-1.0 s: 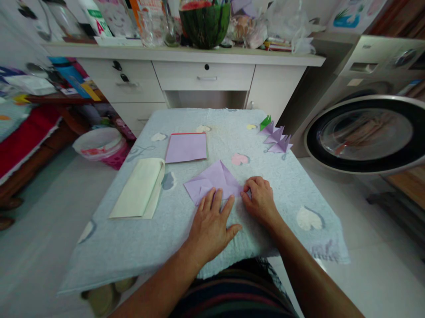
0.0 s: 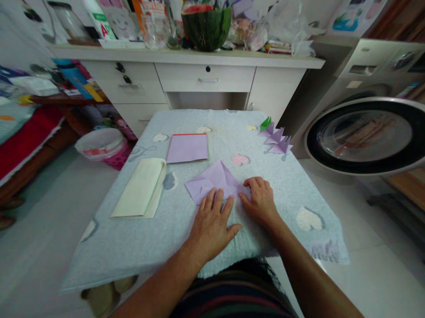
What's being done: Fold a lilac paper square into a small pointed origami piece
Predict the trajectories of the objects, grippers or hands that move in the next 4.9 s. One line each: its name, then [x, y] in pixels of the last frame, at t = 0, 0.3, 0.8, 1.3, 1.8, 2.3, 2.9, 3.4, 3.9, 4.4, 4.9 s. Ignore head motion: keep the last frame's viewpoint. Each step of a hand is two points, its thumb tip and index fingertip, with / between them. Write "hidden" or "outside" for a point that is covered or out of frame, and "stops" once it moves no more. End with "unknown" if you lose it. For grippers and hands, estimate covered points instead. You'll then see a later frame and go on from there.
lilac paper sheet with folds: [215, 185] [215, 185] [215, 183] [214, 185] [215, 185] [215, 185] [216, 186] [213, 183] [212, 181] [212, 176] [212, 169]
left hand: [239, 226]/[233, 198] [239, 225]/[233, 198] [233, 226]/[228, 200] [205, 230]/[204, 205] [201, 227]/[199, 208] [198, 226]/[197, 208] [196, 209]/[198, 198] [199, 182]/[202, 173] [195, 179]/[193, 166] [196, 178]/[191, 159] [195, 178]/[198, 164]
right hand: [242, 193]/[244, 186] [248, 199]/[237, 192] [238, 205]/[227, 198] [228, 213]/[227, 202] [210, 224]/[209, 202] [248, 216]/[246, 196] [252, 191]/[247, 193] [223, 199]/[216, 185] [238, 186]/[228, 188] [236, 185]/[229, 176] [235, 185]/[230, 179]

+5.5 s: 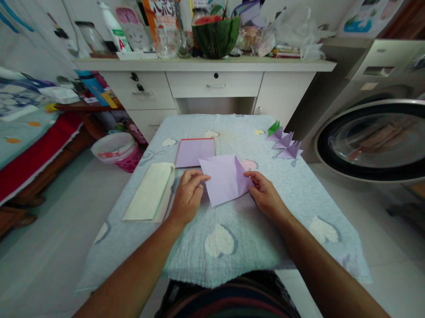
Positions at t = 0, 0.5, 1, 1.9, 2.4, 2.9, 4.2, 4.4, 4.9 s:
left hand: [201, 187]/[211, 180] [206, 196]/[219, 181] [214, 205]/[222, 205] [221, 209]/[224, 209] [219, 205]/[221, 206] [218, 200]/[217, 199] [212, 196]/[210, 198] stops
right hand: [248, 189]/[244, 176] [250, 189]/[244, 176] [256, 196]/[244, 186] [249, 202]/[239, 199] [251, 202]/[249, 202] [250, 202]/[249, 203] [248, 201]/[248, 202] [248, 203]/[247, 202] [247, 199]/[247, 202]

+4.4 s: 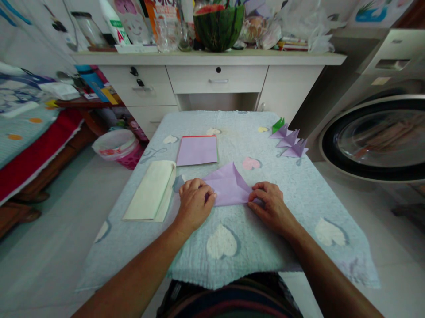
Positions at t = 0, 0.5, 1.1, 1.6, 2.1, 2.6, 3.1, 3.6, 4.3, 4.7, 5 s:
left hand: [214, 194]/[212, 197] [213, 193]/[210, 197] [213, 192]/[209, 196] [216, 193]/[220, 193] [234, 220]/[234, 197] [241, 233]/[235, 201] stops

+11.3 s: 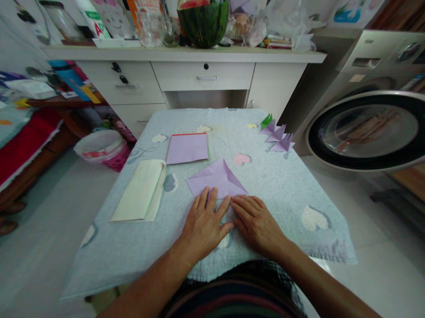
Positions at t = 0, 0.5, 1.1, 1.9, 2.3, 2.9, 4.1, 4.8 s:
right hand: [236, 219]/[229, 205] [236, 221]/[229, 205] [237, 219]/[230, 203] [246, 193]/[245, 194] [245, 191]/[246, 194] [246, 189]/[246, 193] [246, 192]/[246, 190] [258, 193]/[249, 189]

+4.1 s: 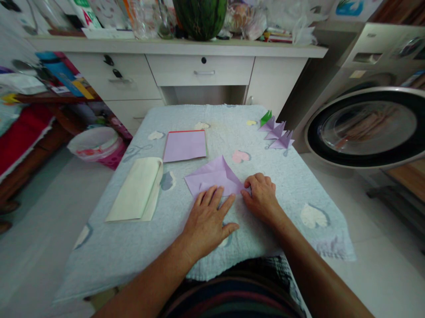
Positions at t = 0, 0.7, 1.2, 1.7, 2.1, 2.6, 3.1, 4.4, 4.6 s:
left hand: [237, 225]/[234, 196] [237, 224]/[234, 197] [237, 224]/[234, 196] [237, 225]/[233, 197] [230, 225]/[228, 197] [218, 224]/[222, 197] [205, 196]/[200, 180] [200, 191]/[200, 180] [201, 192]/[200, 182]
right hand: [245, 190]/[246, 188] [257, 191]/[249, 187] [245, 191]/[247, 187] [245, 204]/[230, 197] [232, 208]/[227, 196] [229, 211]/[225, 196] [229, 212]/[224, 196] unknown

